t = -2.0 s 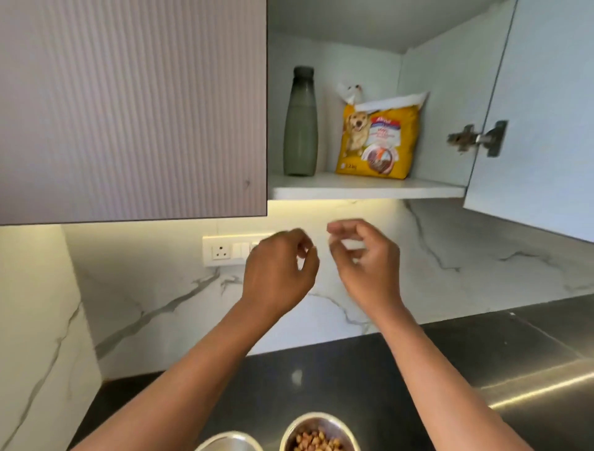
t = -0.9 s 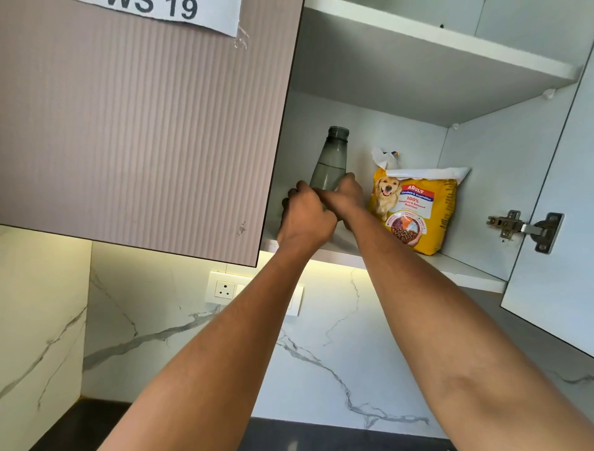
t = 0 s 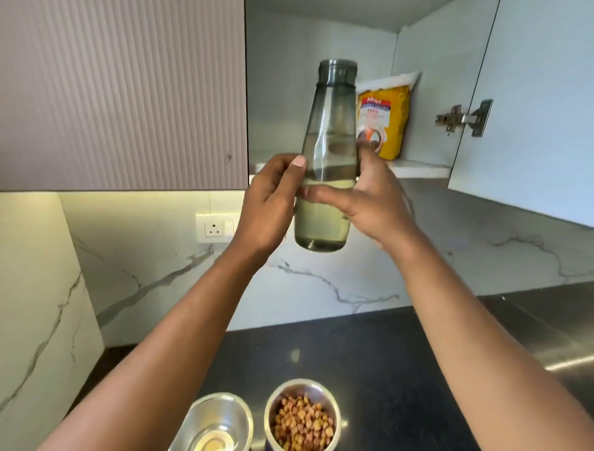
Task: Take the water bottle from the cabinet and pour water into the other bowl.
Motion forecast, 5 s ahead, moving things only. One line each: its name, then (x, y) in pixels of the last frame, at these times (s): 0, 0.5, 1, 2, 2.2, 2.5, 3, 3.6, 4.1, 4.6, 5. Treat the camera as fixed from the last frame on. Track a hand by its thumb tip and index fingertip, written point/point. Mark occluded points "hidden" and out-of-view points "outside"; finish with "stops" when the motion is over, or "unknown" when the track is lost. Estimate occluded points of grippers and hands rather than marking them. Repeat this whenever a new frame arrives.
translucent green water bottle: (328, 158) (263, 384) outside outside outside outside outside outside outside outside outside
left hand: (297, 159)/(311, 168) (232, 369)/(239, 363) outside outside outside outside outside outside outside outside outside
right hand: (301, 188)/(327, 152) (241, 425)/(266, 366) outside outside outside outside outside outside outside outside outside

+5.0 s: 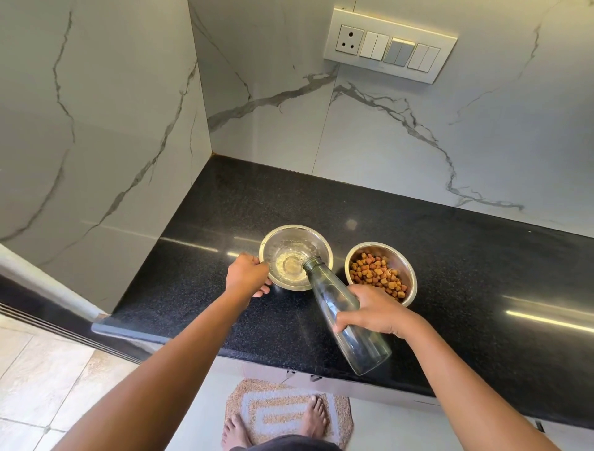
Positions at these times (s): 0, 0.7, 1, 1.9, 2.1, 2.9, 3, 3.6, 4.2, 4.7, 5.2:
translucent green water bottle: (346, 317) (344, 314) (343, 314) (344, 309) (347, 292) (403, 177) (444, 142) hidden outside outside outside
left hand: (260, 269)/(265, 275) (257, 269)/(264, 272) (255, 269)/(263, 272) (253, 267)/(260, 272) (254, 263)/(263, 268) (375, 231)/(383, 178) (417, 206)/(419, 149) outside outside outside outside
right hand: (334, 330)/(340, 311) (330, 325)/(338, 309) (330, 325)/(338, 309) (331, 321)/(336, 303) (332, 307)/(338, 279) (372, 203)/(405, 159) (409, 171)/(450, 118) outside outside outside outside

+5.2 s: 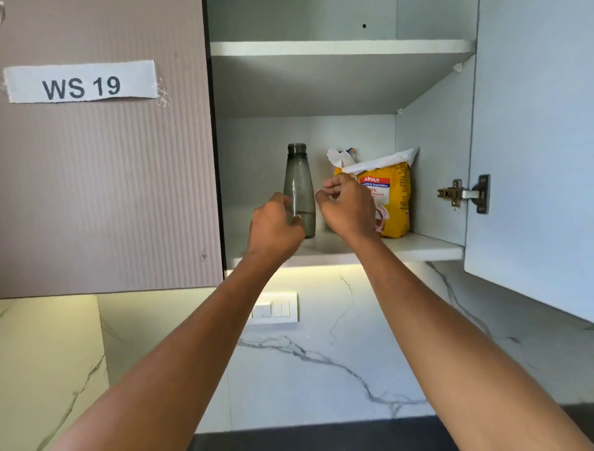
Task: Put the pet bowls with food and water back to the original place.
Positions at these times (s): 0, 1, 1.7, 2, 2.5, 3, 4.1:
cabinet door with instruction sheet: (531, 158) (531, 158) outside (512, 78) (377, 134) (357, 152) (358, 243)
left hand: (296, 216)/(289, 204) (442, 325)/(428, 291) (509, 329)/(486, 287) (346, 323)/(346, 306) (139, 304)/(149, 276) (179, 303)/(191, 252) outside
right hand: (319, 189)/(326, 185) outside unknown

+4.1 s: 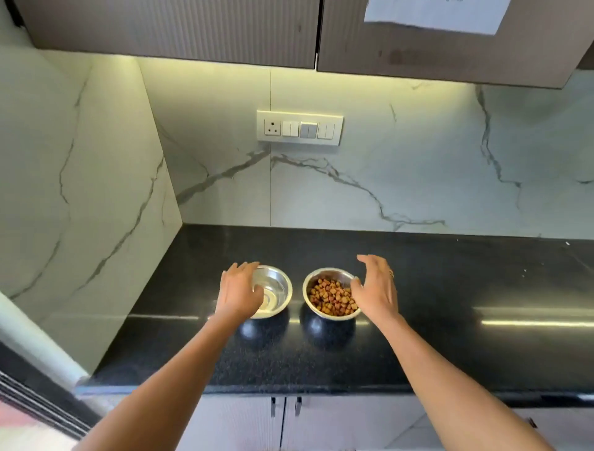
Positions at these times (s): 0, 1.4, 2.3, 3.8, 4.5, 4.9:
steel water bowl: (267, 292) (253, 299) (154, 389) outside outside outside
steel bowl of kibble: (332, 294) (331, 291) (254, 326) outside outside outside
left hand: (256, 290)/(256, 268) (239, 319)/(243, 323) (126, 443)/(143, 449) outside outside outside
right hand: (355, 281)/(359, 259) (357, 285)/(357, 297) (286, 312)/(291, 325) outside outside outside

